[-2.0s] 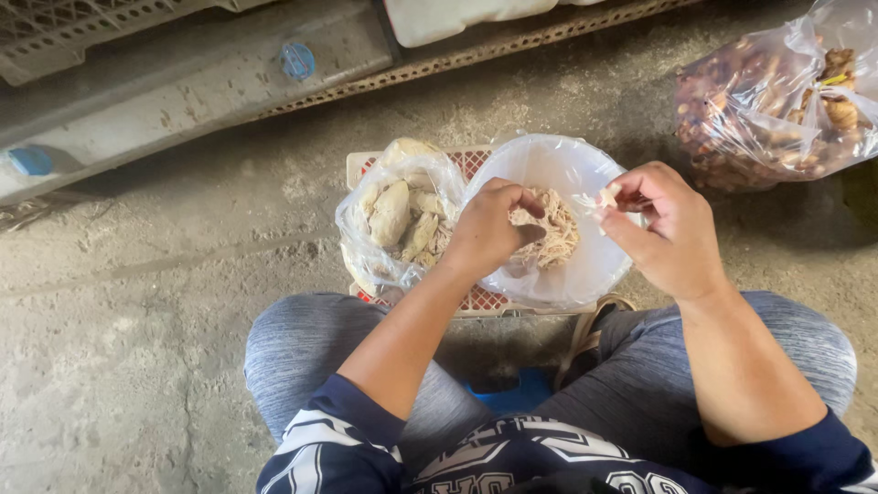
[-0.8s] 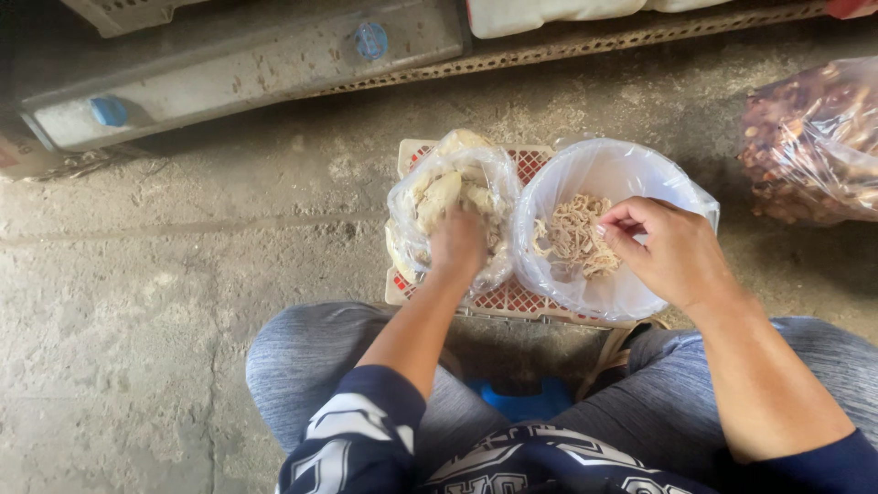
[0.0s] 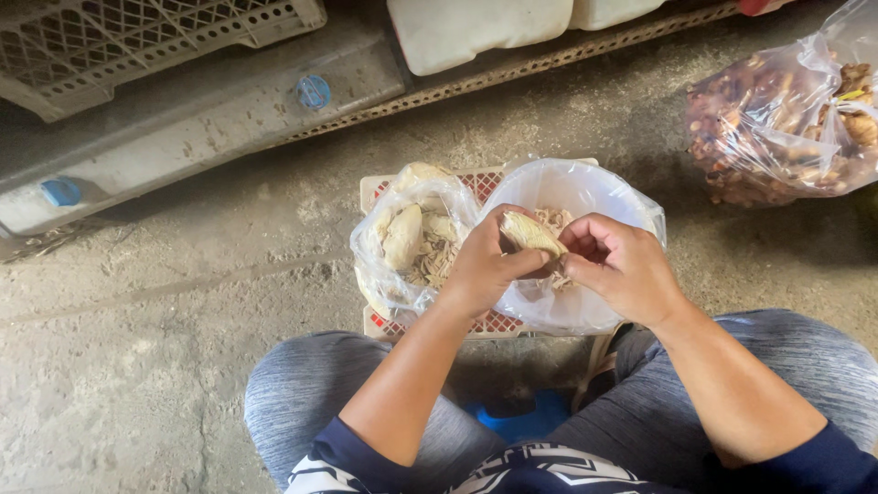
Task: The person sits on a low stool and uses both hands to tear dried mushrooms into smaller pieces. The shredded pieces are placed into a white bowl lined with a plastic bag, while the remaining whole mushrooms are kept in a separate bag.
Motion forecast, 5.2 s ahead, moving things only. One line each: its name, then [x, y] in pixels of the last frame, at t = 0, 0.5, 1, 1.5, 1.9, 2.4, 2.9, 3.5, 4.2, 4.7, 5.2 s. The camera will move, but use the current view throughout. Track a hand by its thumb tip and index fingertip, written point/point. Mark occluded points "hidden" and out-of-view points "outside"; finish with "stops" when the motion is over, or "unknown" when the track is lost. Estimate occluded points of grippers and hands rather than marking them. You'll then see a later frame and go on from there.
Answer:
pale fibrous mushroom chunk: [530, 233] [545, 234] [535, 229] [545, 234] [550, 243] [548, 234] [542, 234] [543, 231] [546, 234] [543, 231] [537, 227]
left hand: [544, 255]/[534, 222] [558, 247]/[556, 223] [552, 239]/[552, 223] [561, 249]/[555, 229] [567, 258]/[560, 237] [572, 249]/[566, 233] [558, 246]/[558, 229] [570, 246]/[562, 225] [573, 250]/[567, 231] [569, 244]/[563, 235] [564, 237]/[558, 227]
right hand: [566, 262]/[562, 245] [588, 256]/[584, 244] [597, 248]/[591, 241] [584, 262]/[579, 237] [583, 259]/[582, 244] [589, 249]/[591, 242] [581, 258]/[581, 240] [592, 240]/[591, 232] [589, 254]/[585, 249] [578, 257]/[578, 246] [616, 228]/[611, 219]

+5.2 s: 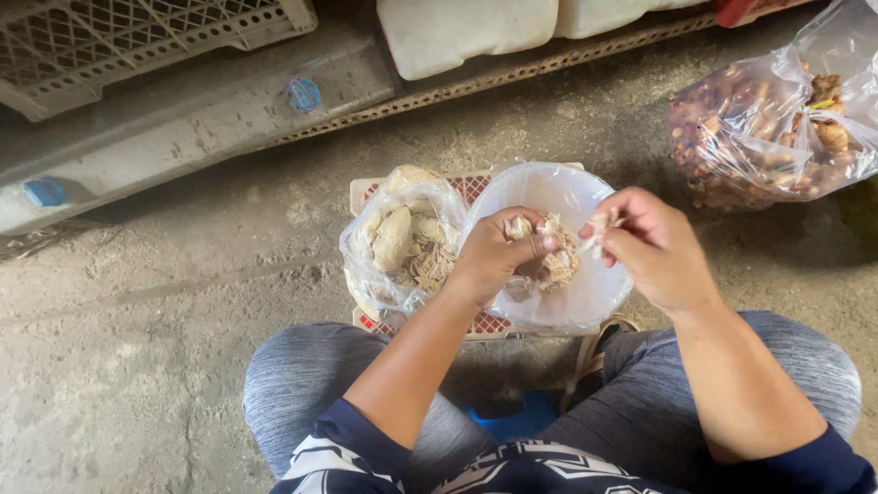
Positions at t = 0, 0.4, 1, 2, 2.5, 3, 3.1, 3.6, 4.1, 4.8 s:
pale fibrous mushroom chunk: [524, 229] [533, 234] [543, 229] [553, 230] [551, 228] [550, 227] [552, 226] [563, 230] [555, 226] [539, 225]
right hand: [601, 230]/[596, 222] [573, 255]/[575, 244] [559, 253]/[563, 236] [576, 242]/[570, 235] [573, 231]/[566, 227] [576, 234]/[568, 229] [579, 235]/[572, 230] [593, 233]/[586, 227] [595, 230]/[585, 224] [581, 235]/[578, 234]

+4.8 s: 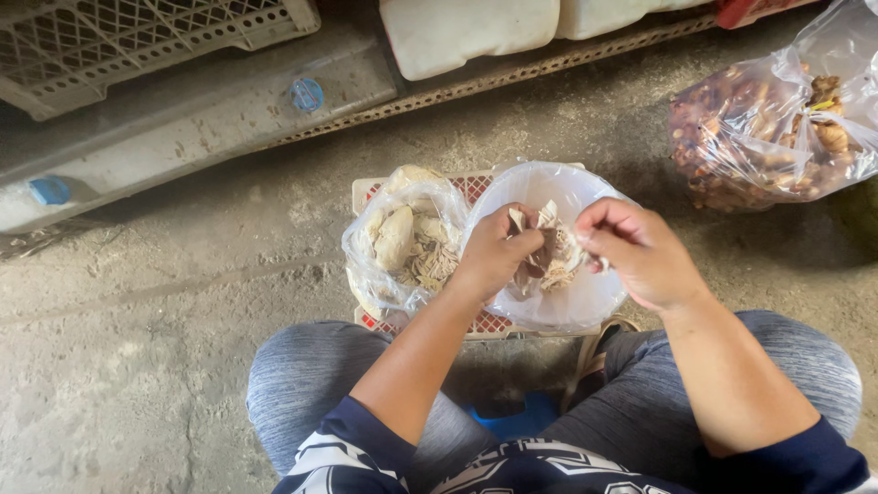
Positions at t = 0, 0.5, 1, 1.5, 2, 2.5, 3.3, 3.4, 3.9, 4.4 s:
left hand: [537, 237]/[535, 229] [554, 248]/[556, 231] [547, 239]/[546, 232] [538, 232]/[540, 223] [548, 242]/[548, 230] [552, 243]/[558, 237] [557, 237]/[559, 232] [552, 234]/[552, 225] [554, 243]/[550, 229] [565, 243]/[556, 232]
right hand: [582, 235]/[579, 234] [578, 225]/[575, 216] [569, 245]/[565, 230] [604, 216]/[604, 206] [576, 236]/[574, 233] [577, 251]/[577, 245] [582, 238]/[580, 234] [598, 221]/[597, 217] [584, 226]/[584, 223] [572, 249]/[575, 233]

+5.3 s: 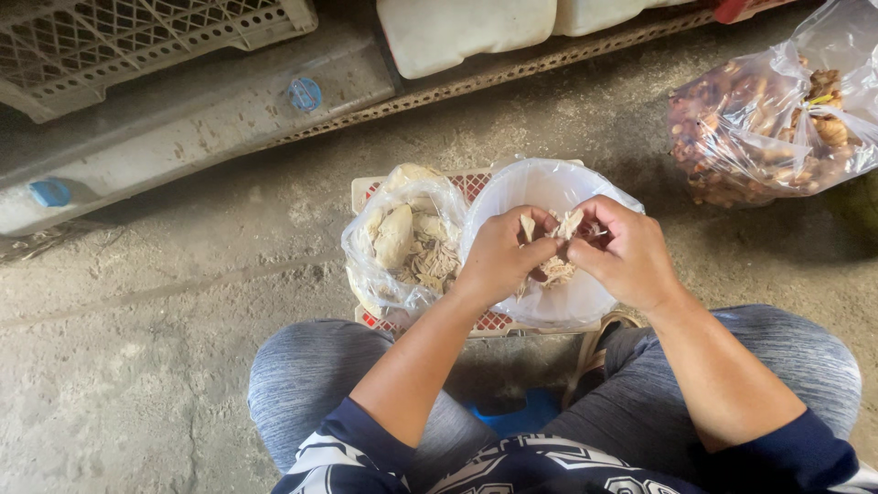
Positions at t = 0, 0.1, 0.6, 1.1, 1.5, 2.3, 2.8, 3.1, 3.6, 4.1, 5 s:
pale fibrous mushroom chunk: [557, 226] [559, 228] [557, 226] [556, 224] [551, 226] [517, 227] [549, 236] [554, 242] [553, 247] [555, 245] [539, 227]
left hand: [558, 240]/[554, 229] [552, 242]/[552, 231] [564, 245]/[556, 225] [550, 237]/[554, 234] [545, 235]/[546, 227] [518, 249]/[526, 209] [548, 252]/[550, 221] [562, 262]/[556, 232] [559, 254]/[553, 240] [560, 256]/[555, 232] [545, 227]/[545, 221]
right hand: [570, 246]/[575, 230] [570, 244]/[572, 231] [580, 234]/[573, 223] [579, 226]/[574, 220] [578, 234]/[571, 225] [579, 230]/[581, 213] [565, 252]/[565, 237] [570, 252]/[563, 241] [595, 218]/[592, 213] [578, 264]/[575, 257] [611, 222]/[611, 221]

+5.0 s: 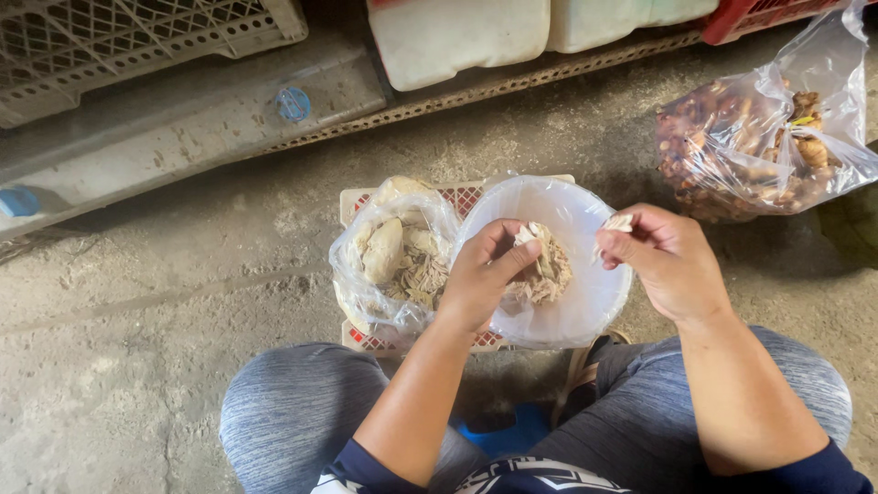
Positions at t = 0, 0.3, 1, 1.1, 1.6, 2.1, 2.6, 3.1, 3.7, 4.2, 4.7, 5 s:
pale fibrous mushroom chunk: [531, 243] [552, 265] [558, 264] [548, 260] [548, 265] [563, 263] [565, 262] [557, 263] [562, 253] [563, 249] [564, 246] [549, 254]
left hand: [537, 242]/[536, 236] [553, 265]/[546, 258] [560, 274]/[554, 255] [553, 267]/[546, 252] [555, 275]/[547, 262] [548, 261]/[550, 259] [561, 266]/[562, 255] [549, 257]/[549, 257] [554, 265]/[556, 258] [549, 258]/[553, 260] [542, 263]/[549, 252] [530, 271]/[535, 246]
right hand: [603, 238]/[602, 237] [570, 261]/[575, 256] [577, 261]/[577, 249] [585, 252]/[579, 240] [563, 279]/[564, 254] [575, 264]/[565, 249] [581, 267]/[579, 250] [574, 269]/[570, 259] [575, 259]/[568, 240] [568, 271]/[566, 244] [586, 250]/[590, 238] [564, 273]/[570, 247]

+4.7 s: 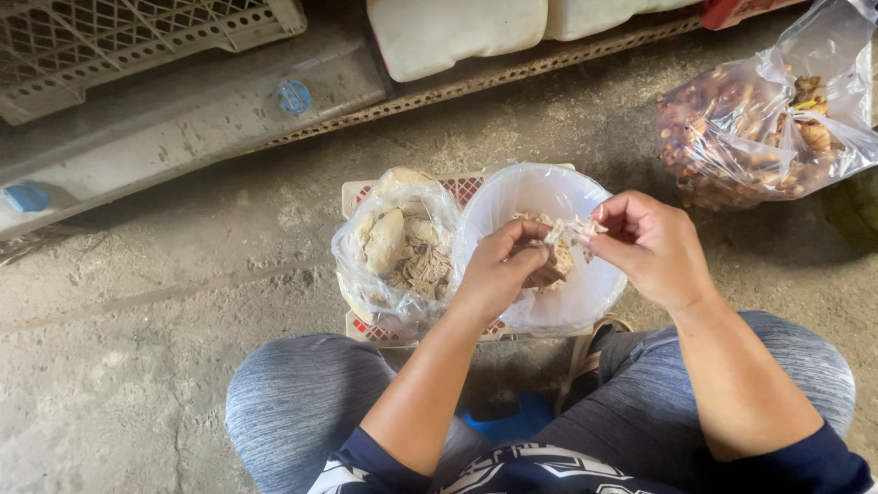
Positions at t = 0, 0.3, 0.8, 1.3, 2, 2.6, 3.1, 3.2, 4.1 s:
pale fibrous mushroom chunk: [565, 235] [550, 243] [554, 237] [552, 238] [563, 247] [554, 237] [556, 240] [558, 240] [585, 242]
right hand: [586, 238]/[591, 226] [565, 262]/[571, 235] [573, 248]/[574, 238] [565, 260]/[562, 249] [579, 259]/[581, 253] [563, 268]/[571, 241] [570, 257]/[572, 247] [570, 255]/[574, 249] [569, 256]/[571, 228]

